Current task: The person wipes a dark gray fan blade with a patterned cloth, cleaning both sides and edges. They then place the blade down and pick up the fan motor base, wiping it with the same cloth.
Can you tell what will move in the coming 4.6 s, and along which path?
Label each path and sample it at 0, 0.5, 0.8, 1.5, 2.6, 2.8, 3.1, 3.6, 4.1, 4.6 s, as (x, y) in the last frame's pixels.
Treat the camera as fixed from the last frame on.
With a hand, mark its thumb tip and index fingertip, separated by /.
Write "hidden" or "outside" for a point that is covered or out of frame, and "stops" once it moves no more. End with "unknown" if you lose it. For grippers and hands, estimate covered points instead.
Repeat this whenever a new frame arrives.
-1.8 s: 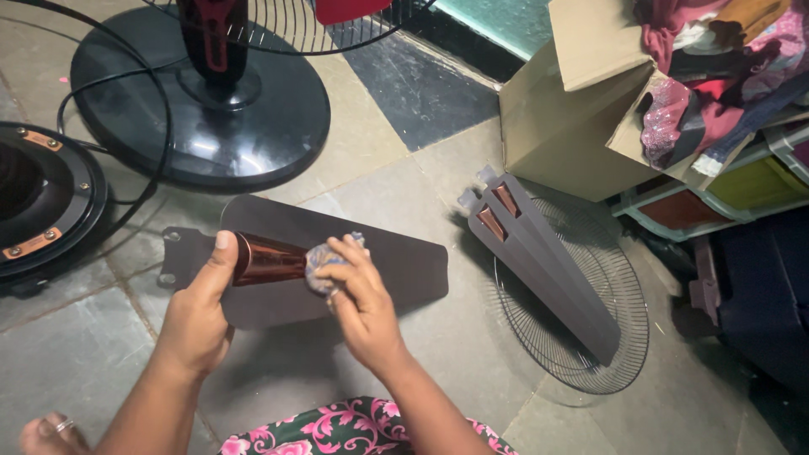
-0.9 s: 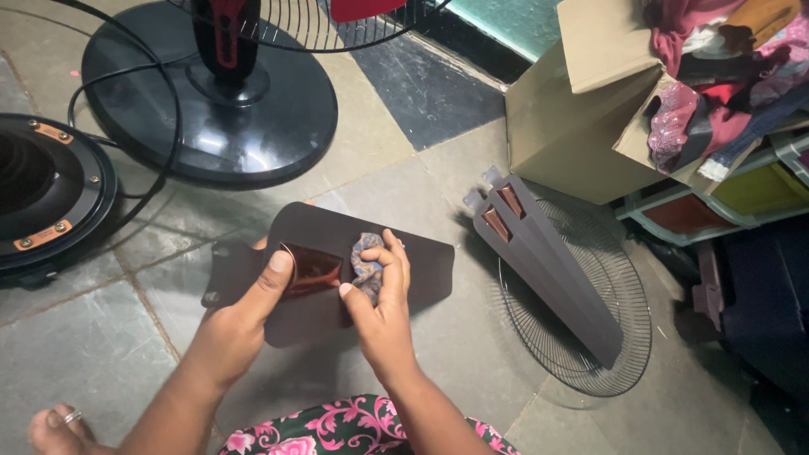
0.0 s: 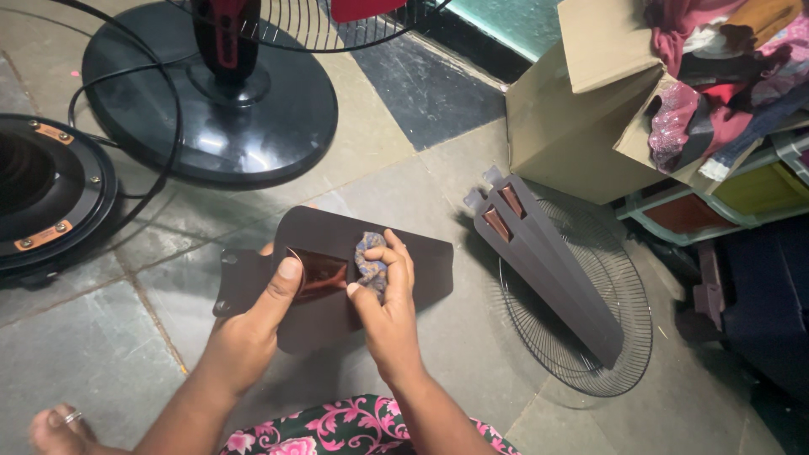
dark gray fan blade with copper trim: (348, 274) (347, 274) (341, 270) (337, 266) (359, 290) (360, 292) (361, 295) (365, 281) (358, 274) (349, 267)
patterned cloth: (370, 262) (370, 254) (338, 269) (343, 270) (364, 257) (365, 256) (353, 259) (395, 236) (446, 260) (445, 257)
left hand: (289, 259)/(317, 243) (271, 254)/(307, 237) (255, 261)/(281, 248) (224, 238)/(276, 238) (286, 266)/(334, 271) (281, 266)/(328, 265) (289, 271)/(334, 271) (268, 256)/(327, 261) (232, 243)/(292, 248) (218, 233)/(273, 237)
right hand: (356, 288)/(369, 255) (368, 272)/(366, 250) (339, 303)/(331, 282) (357, 295)/(343, 279) (382, 297)/(358, 273) (380, 304)/(357, 274) (373, 307)/(349, 280) (397, 276)/(396, 239) (441, 275)/(454, 248) (438, 270)/(451, 247)

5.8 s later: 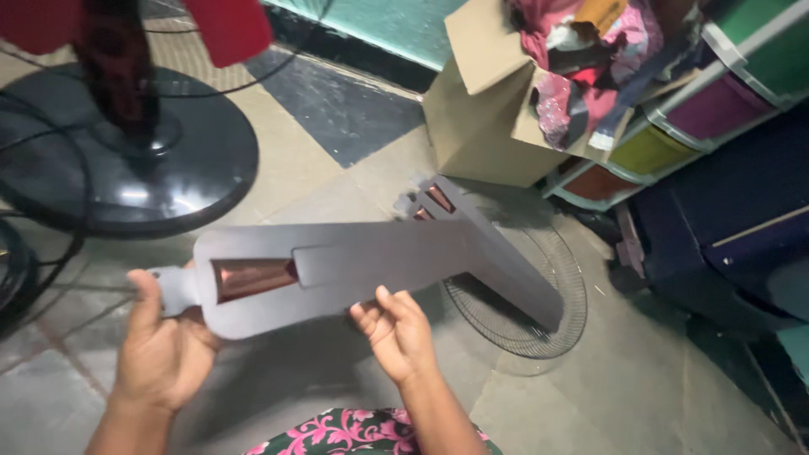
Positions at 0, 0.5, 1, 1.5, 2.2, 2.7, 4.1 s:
dark gray fan blade with copper trim: (339, 268) (482, 235) (480, 261) stops
patterned cloth: hidden (384, 286) (384, 286) (384, 286) (365, 288) (351, 299) (349, 292)
ceiling fan motor with downrod and wires: (13, 272) (13, 272) (13, 272) (13, 272) (13, 272) outside (113, 211)
left hand: (133, 272)/(219, 250) (169, 253)/(233, 254) (169, 256)/(230, 263) (178, 246)/(271, 241) (103, 259)/(177, 246) outside (56, 184)/outside
right hand: (387, 288)/(396, 305) (481, 245)/(479, 245) (480, 270)/(480, 266) (468, 268)/(463, 267) (386, 296)/(382, 284) (359, 292)/(355, 284) (373, 274)/(370, 266)

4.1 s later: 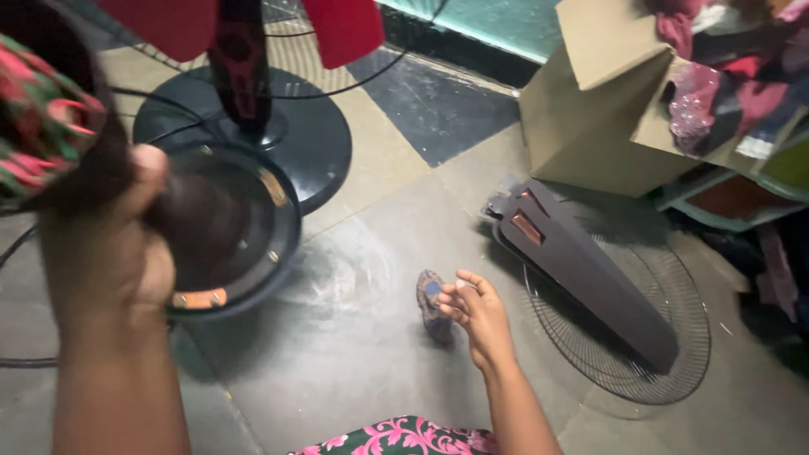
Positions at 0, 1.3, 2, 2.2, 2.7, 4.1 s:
patterned cloth: (434, 303) hidden (450, 275) (451, 281) (451, 285) hidden
ceiling fan motor with downrod and wires: (190, 221) (299, 252) (320, 275) (346, 282) (369, 299) (389, 320)
left hand: (161, 173)/(95, 130) (329, 216)/(302, 167) (357, 246)/(343, 210) (381, 257)/(370, 225) (398, 278)/(391, 247) (332, 273)/(326, 236)
right hand: (461, 286)/(458, 274) (363, 360)/(345, 343) (463, 284)/(460, 271) (464, 284)/(461, 276) (462, 285)/(456, 273) (411, 289)/(407, 269)

